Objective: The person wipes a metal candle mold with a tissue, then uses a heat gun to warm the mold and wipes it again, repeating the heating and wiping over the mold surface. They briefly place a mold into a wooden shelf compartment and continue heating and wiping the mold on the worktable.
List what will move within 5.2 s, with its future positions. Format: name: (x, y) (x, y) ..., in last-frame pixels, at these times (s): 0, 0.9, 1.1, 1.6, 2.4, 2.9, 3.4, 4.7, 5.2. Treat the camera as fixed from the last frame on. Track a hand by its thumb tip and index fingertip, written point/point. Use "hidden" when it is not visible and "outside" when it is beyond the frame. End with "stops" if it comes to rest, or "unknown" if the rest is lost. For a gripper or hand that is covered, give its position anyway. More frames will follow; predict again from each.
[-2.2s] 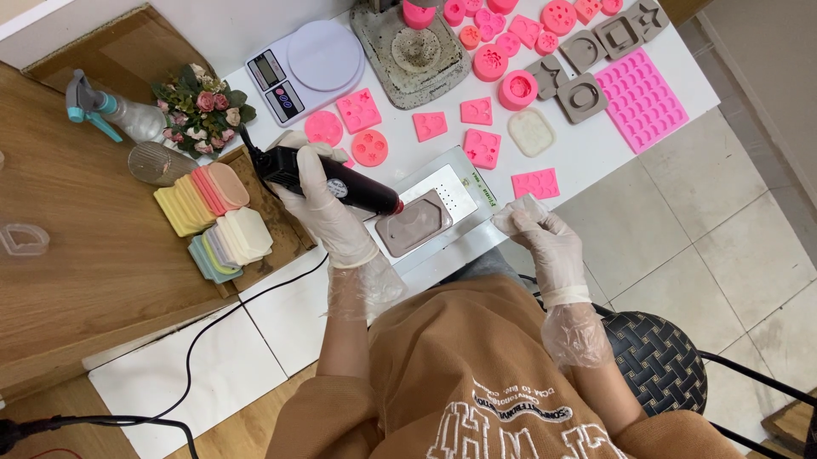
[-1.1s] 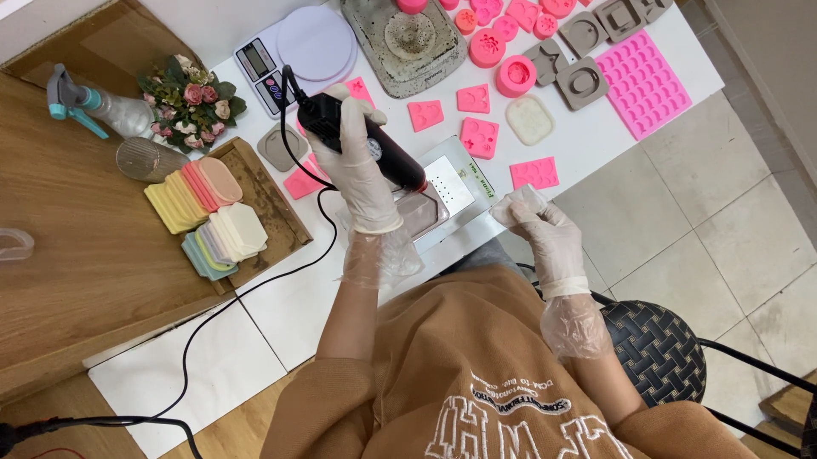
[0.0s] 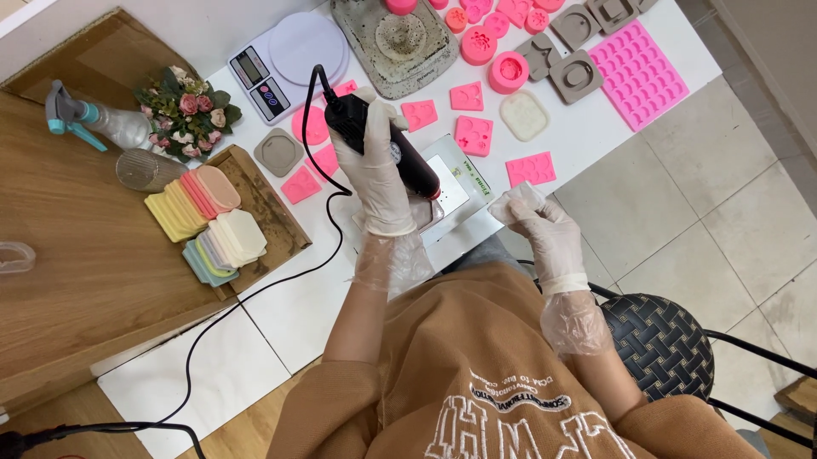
black heat gun with red nozzle: (386, 148) (398, 156) (393, 153) (375, 154) (344, 163) (330, 188) stops
white tissue: (517, 203) (522, 203) (524, 201) (520, 199) (494, 194) (458, 177) (459, 174) (467, 179) (466, 175)
left hand: (378, 107)/(367, 95) (398, 111)/(387, 101) (391, 110)/(380, 100) (364, 114)/(355, 104) (322, 115)/(316, 112) (300, 138)/(302, 135) (307, 143)/(300, 137) (316, 138)/(309, 145) (319, 139)/(309, 139)
right hand: (517, 202)/(514, 196) (522, 201)/(519, 198) (522, 199)/(519, 196) (520, 198)/(516, 196) (492, 194)/(492, 191) (461, 176)/(459, 171) (465, 174)/(461, 173) (471, 178)/(468, 173) (471, 175)/(469, 170)

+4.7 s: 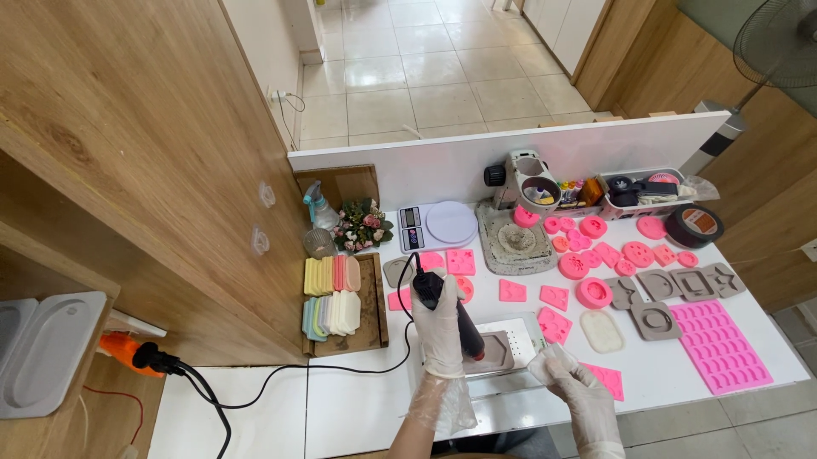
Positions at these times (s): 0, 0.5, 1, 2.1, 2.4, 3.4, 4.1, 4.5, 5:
white tissue: (549, 365) (549, 362) (548, 362) (542, 352) stops
right hand: (553, 362)/(550, 361) (553, 361)/(552, 361) (553, 361)/(551, 360) (546, 351)/(546, 351) stops

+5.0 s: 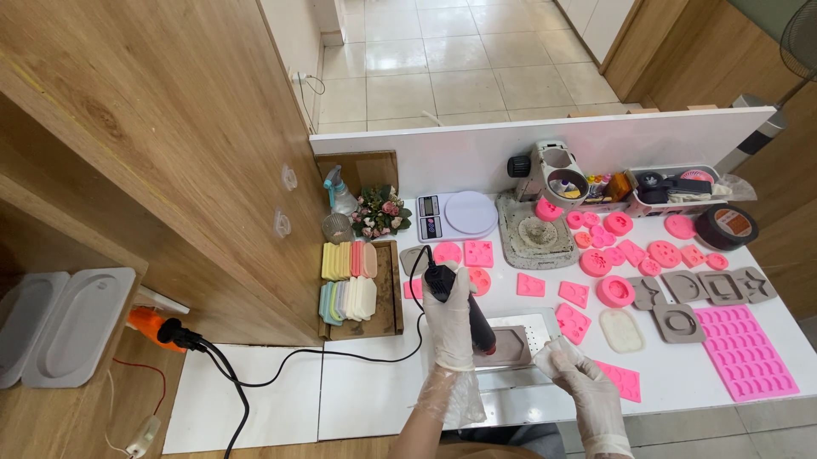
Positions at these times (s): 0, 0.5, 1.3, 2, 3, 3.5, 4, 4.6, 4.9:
black heat gun with red nozzle: (462, 309) (461, 309) (466, 314) (465, 319) (470, 314) (468, 319) (462, 319) (446, 331) (442, 338)
white tissue: (554, 356) (554, 357) (558, 361) outside (620, 403) (587, 377) (599, 381) (588, 381) (592, 380)
left hand: (464, 274)/(457, 272) (463, 273)/(452, 269) (468, 277)/(461, 275) (470, 280)/(465, 283) (472, 272)/(469, 272) (461, 285)/(457, 283) (458, 289)/(452, 282) (441, 300)/(432, 292) (431, 310)/(427, 303)
right hand: (559, 356)/(558, 355) (561, 358)/(558, 356) (562, 359)/(562, 359) outside unknown

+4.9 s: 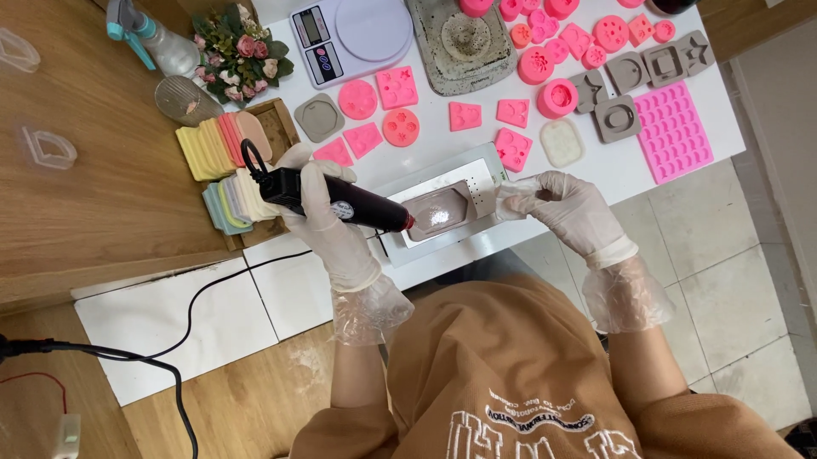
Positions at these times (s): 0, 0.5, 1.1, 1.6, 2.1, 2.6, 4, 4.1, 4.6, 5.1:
black heat gun with red nozzle: (337, 200) (340, 209) (374, 235) (422, 239) (432, 238) (424, 235) (441, 232) (438, 231) (428, 223) (426, 243)
white tissue: (514, 199) (520, 202) (522, 177) (538, 164) (542, 162) (546, 157) (541, 161) stops
left hand: (312, 167)/(305, 152) (316, 177)/(307, 163) (340, 221)/(320, 204) (401, 232)/(363, 226) (410, 228)/(376, 229) (398, 222)/(371, 221) (420, 215)/(389, 217) (415, 212)/(384, 215) (406, 201)/(378, 203) (405, 226)/(390, 228)
right hand: (514, 202)/(514, 193) (517, 208)/(526, 206) (521, 185)/(516, 173) (540, 172)/(529, 162) (547, 168)/(531, 158) (550, 165)/(534, 155) (545, 165)/(530, 156) stops

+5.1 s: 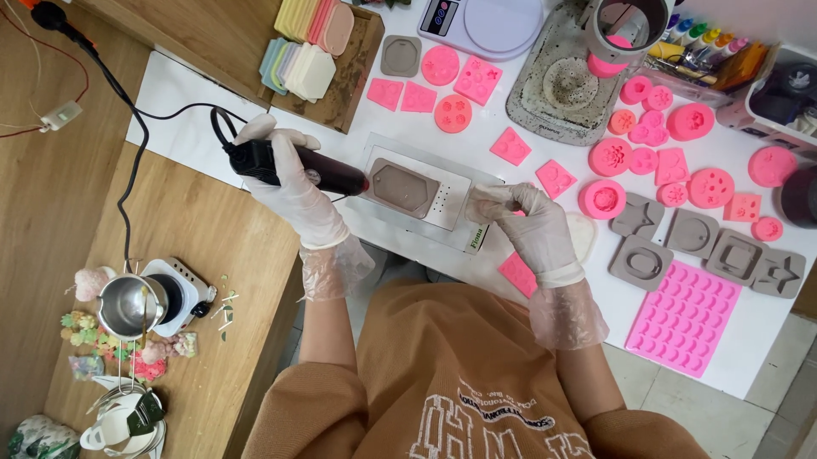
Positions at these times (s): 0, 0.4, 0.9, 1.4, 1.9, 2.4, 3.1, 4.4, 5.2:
black heat gun with red nozzle: (299, 167) (323, 184) (319, 195) (323, 199) (299, 204) (354, 168) (340, 144) (295, 176) (258, 237)
white tissue: (486, 203) (488, 203) (491, 204) (487, 201) (487, 199) (487, 202) (490, 200) (500, 201) (446, 198)
left hand: (283, 136)/(282, 134) (306, 155)/(294, 139) (287, 171)/(278, 156) (280, 179)/(280, 162) (259, 184)/(254, 167) (322, 141)/(316, 126) (322, 107)/(309, 96) (261, 145)/(258, 138) (210, 206)/(213, 213)
right hand: (488, 209)/(484, 194) (490, 210)/(485, 195) (490, 209)/(487, 194) (486, 208)/(482, 192) (488, 206)/(482, 188) (486, 208)/(481, 191) (488, 208)/(487, 196) (492, 207)/(493, 197) (443, 201)/(450, 191)

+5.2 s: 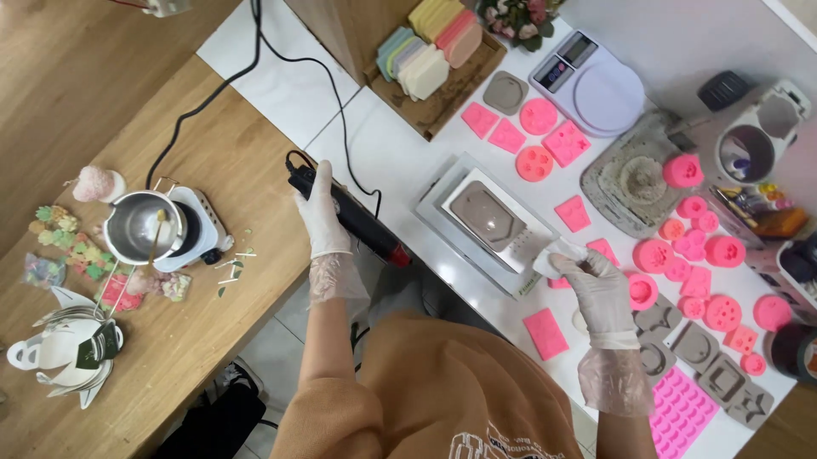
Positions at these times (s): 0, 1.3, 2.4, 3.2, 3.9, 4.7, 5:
black heat gun with red nozzle: (349, 214) (298, 206) stops
white tissue: (557, 259) (499, 182) (454, 233) (499, 209) (532, 215) (544, 229) (517, 232)
gray rectangular mold with hexagonal cavity: (486, 215) (486, 215) (475, 217) (481, 217) (481, 224) (478, 232) (478, 233)
left hand: (326, 165)/(316, 171) (502, 258)/(448, 228) (456, 226)/(446, 210) (510, 252)/(448, 186) (497, 258)/(470, 172) (501, 264)/(482, 190) (500, 255)/(489, 199)
right hand: (558, 261)/(560, 254) (497, 190)/(493, 170) (470, 246)/(445, 223) (505, 224)/(488, 207) (533, 220)/(520, 208) (544, 237)/(536, 213) (520, 249)/(513, 219)

